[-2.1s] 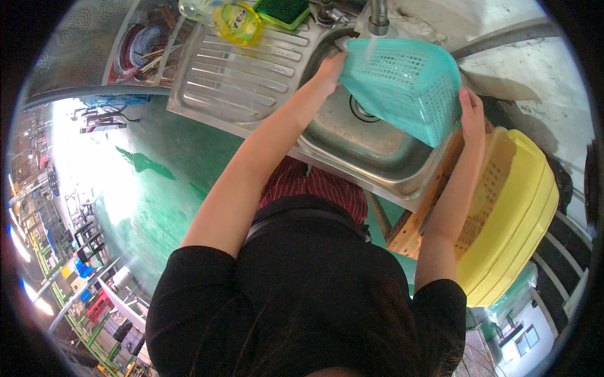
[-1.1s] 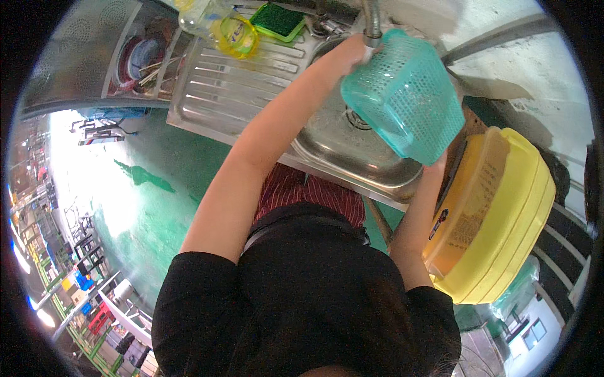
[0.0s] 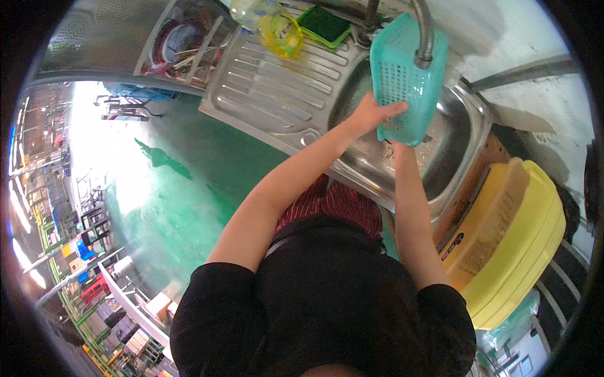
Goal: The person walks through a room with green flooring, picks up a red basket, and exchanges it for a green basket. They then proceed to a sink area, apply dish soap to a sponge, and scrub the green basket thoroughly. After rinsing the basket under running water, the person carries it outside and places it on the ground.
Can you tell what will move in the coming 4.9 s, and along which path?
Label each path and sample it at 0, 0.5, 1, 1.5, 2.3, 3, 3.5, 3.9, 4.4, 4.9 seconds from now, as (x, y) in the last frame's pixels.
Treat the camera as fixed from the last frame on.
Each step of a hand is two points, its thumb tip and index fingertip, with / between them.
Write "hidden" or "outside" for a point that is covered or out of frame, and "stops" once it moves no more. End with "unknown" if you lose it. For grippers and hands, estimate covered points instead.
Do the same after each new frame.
turquoise plastic basket: (408, 80) (432, 82) (394, 92) (343, 99) (377, 116) (436, 121) (408, 118) (435, 141) (438, 153) (439, 137)
metal faucet handle: (363, 39) (363, 39) (363, 39) (363, 39) (363, 39) (363, 39) (363, 39) (385, 32) stops
left hand: (406, 107)/(404, 93) (390, 49)/(404, 60) (343, 74)/(361, 77) (304, 136)/(304, 110) (346, 134)/(349, 121) (401, 151)/(411, 143) (381, 39)/(377, 46) (400, 47)/(388, 26) (404, 101)/(419, 119) (387, 107)/(411, 115)
right hand: (413, 104)/(403, 92) (429, 109)/(418, 93) (432, 101)/(422, 91) (394, 66)/(393, 70) (424, 72)/(417, 75) (452, 165)/(456, 156) (411, 156)/(414, 150) (419, 159)/(404, 143) (418, 174)/(393, 165) (458, 208)/(451, 194)

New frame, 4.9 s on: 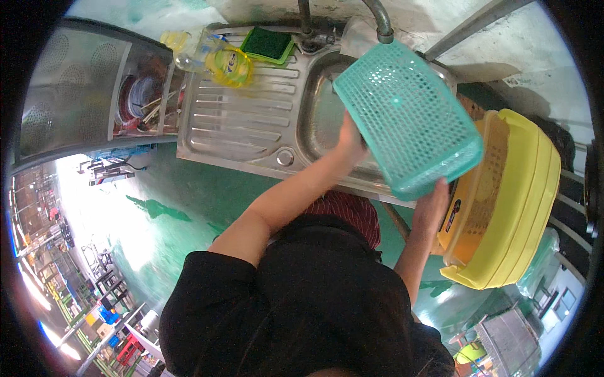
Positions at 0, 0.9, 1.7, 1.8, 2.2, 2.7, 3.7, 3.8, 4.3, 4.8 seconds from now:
turquoise plastic basket: (408, 119) (433, 153) (437, 140) (437, 140) (431, 134) (406, 129) (134, 177) (118, 207) (93, 227) (63, 205)
left hand: (350, 104)/(375, 105) (361, 106)/(374, 88) (338, 101)/(350, 91) (339, 101)/(350, 90) (311, 97)/(327, 93) (234, 201)/(245, 191) (114, 245)/(117, 237) (107, 251)/(111, 241) (100, 246)/(103, 237) (81, 217)/(84, 214)
right hand: (445, 181)/(436, 169) (468, 187)/(466, 175) (466, 188)/(465, 169) (468, 188)/(465, 169) (472, 170)/(466, 156) (433, 150)/(424, 143) (128, 164)/(134, 163) (106, 185)/(112, 189) (83, 214)/(86, 214) (61, 200)/(62, 199)

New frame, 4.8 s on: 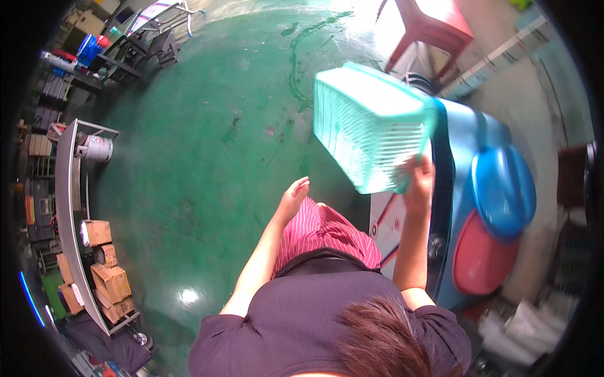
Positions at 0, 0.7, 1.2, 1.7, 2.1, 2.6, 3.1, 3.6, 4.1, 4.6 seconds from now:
turquoise plastic basket: (373, 127) outside outside outside outside outside outside outside outside (498, 6)
left hand: (306, 187)/(306, 177) outside outside outside outside outside outside outside outside/(490, 1) (497, 3)/(497, 6)
right hand: (410, 160)/(408, 160) outside outside outside outside outside outside outside outside outside

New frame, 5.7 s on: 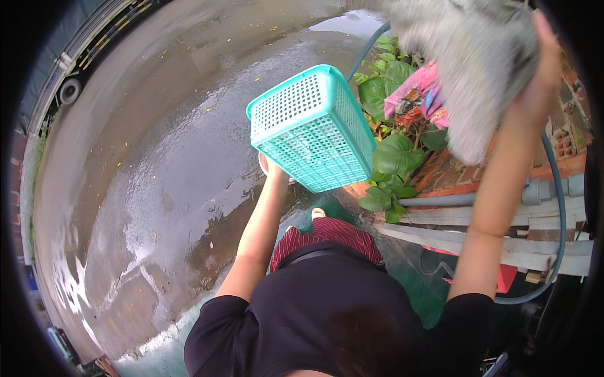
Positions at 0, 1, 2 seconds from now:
turquoise plastic basket: (313, 128) (285, 136) (309, 147)
left hand: (278, 133)/(284, 127) (252, 147)/(261, 143) (259, 140)/(277, 147)

